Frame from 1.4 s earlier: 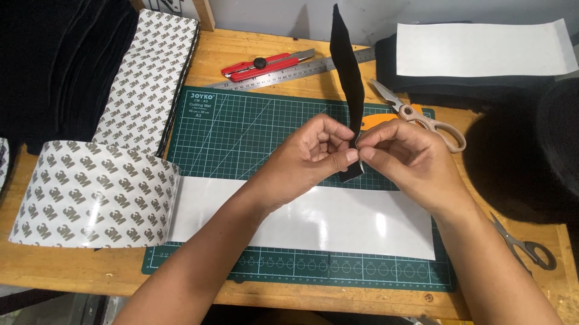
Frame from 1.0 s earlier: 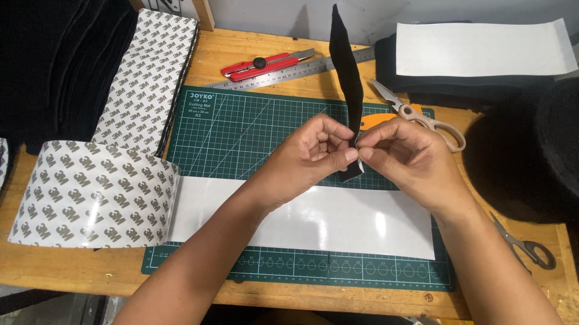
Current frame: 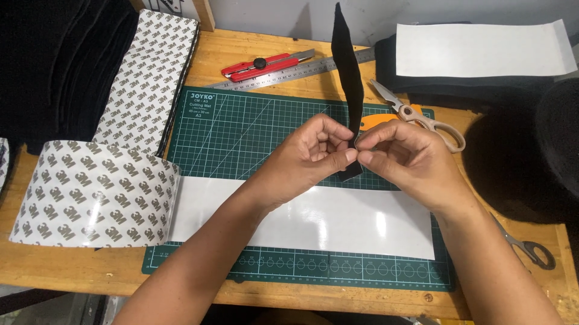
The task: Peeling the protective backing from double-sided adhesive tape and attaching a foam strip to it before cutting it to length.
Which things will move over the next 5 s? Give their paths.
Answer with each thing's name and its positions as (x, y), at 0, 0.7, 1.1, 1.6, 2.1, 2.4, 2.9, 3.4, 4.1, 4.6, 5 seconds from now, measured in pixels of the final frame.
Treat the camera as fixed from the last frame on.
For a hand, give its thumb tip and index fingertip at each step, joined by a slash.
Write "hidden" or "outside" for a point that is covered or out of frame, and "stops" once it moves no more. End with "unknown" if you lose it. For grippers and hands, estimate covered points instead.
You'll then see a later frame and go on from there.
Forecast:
black foam strip: (352, 86) (357, 80) (357, 80) (353, 81) (353, 83) (363, 85) (382, 82) (383, 80) (374, 81) (371, 82) (351, 119)
white backing paper sheet: hidden (358, 167) (356, 169) (355, 166) (353, 166) (351, 161) (360, 147) (362, 145) (360, 144) (360, 140) (371, 127)
left hand: (354, 155)/(351, 140) (354, 159)/(350, 146) (354, 162)/(350, 148) (360, 161)/(351, 146) (350, 159)/(352, 143) (345, 149)/(356, 140) (352, 159)/(362, 128) (352, 152)/(351, 143) (350, 146)/(350, 148) (346, 142)/(347, 147) (331, 126)/(336, 126)
right hand: (362, 156)/(362, 148) (360, 160)/(358, 151) (358, 164)/(362, 155) (359, 162)/(377, 157) (359, 159)/(375, 155) (359, 156)/(374, 153) (366, 142)/(385, 142) (371, 139)/(389, 137) (372, 138)/(367, 132) (370, 142)/(380, 134) (392, 132)/(392, 114)

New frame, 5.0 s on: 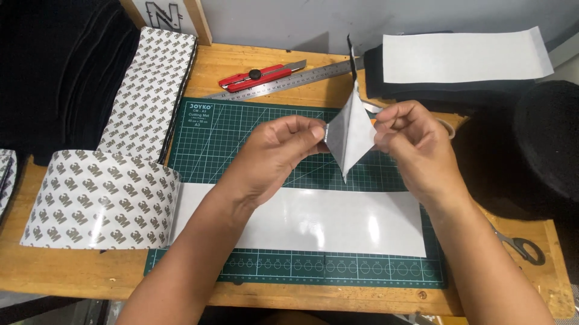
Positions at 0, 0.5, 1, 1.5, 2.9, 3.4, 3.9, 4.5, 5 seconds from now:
black foam strip: (340, 125) (327, 126) (294, 121) (282, 15) (272, 39) (299, 83) (322, 116) (326, 119) (327, 120)
white backing paper sheet: (360, 132) (377, 120) (414, 132) (410, 128) hidden hidden hidden hidden hidden
left hand: (321, 132)/(326, 131) (284, 110)/(296, 106) (164, 80)/(197, 64) outside (183, 39)/(210, 16) (218, 72)/(252, 55) (267, 112)/(277, 94) (272, 118)/(278, 113) (274, 119)/(278, 115)
right hand: (380, 136)/(379, 120) (409, 120)/(400, 108) (419, 109)/(409, 110) (435, 145)/(422, 146) unknown

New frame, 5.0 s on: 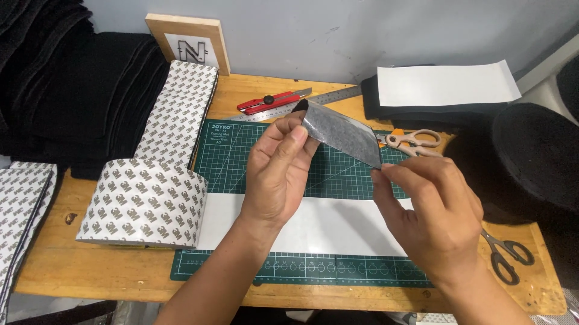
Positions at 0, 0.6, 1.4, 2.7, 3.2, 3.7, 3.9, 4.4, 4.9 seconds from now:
black foam strip: (342, 132) (346, 131) (346, 118) (389, 76) (391, 90) (398, 144) (391, 166) (354, 200) (342, 216)
left hand: (300, 132)/(303, 129) (301, 132)/(303, 128) (303, 132)/(322, 115) (347, 168)/(352, 164) (316, 174)/(324, 170) (282, 196)/(281, 191) (282, 203)/(281, 195) (271, 223)/(269, 217) (269, 238)/(266, 234)
right hand: (381, 167)/(392, 170) (392, 153)/(397, 162) (407, 110)/(415, 119) unknown

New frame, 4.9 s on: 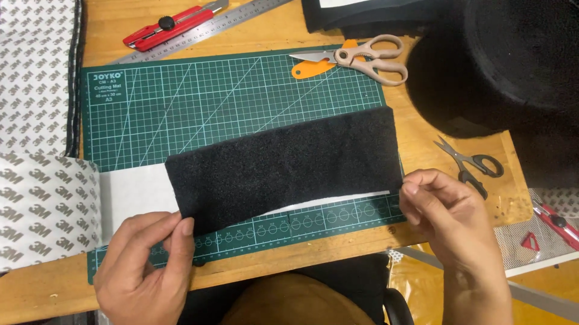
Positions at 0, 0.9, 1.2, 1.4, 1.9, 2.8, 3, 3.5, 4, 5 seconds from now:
black foam strip: (285, 169) (285, 175) (288, 179) (286, 179) (283, 180) (285, 181) stops
left hand: (189, 219)/(183, 215) (196, 219)/(191, 217) (202, 223)/(198, 222) (200, 225)/(196, 223) (199, 228)/(193, 225) (204, 227)/(199, 224) (204, 227)/(198, 224) (204, 227)/(200, 225) (209, 226)/(203, 224) (212, 223)/(206, 221)
right hand: (410, 188)/(406, 192) (403, 196)/(392, 195) (405, 194)/(393, 193) (403, 195)/(392, 192) (401, 194)/(390, 193) (398, 196)/(388, 194) (398, 196)/(388, 195) (396, 195)/(386, 195) (393, 192)/(387, 196) (388, 194)/(389, 197)

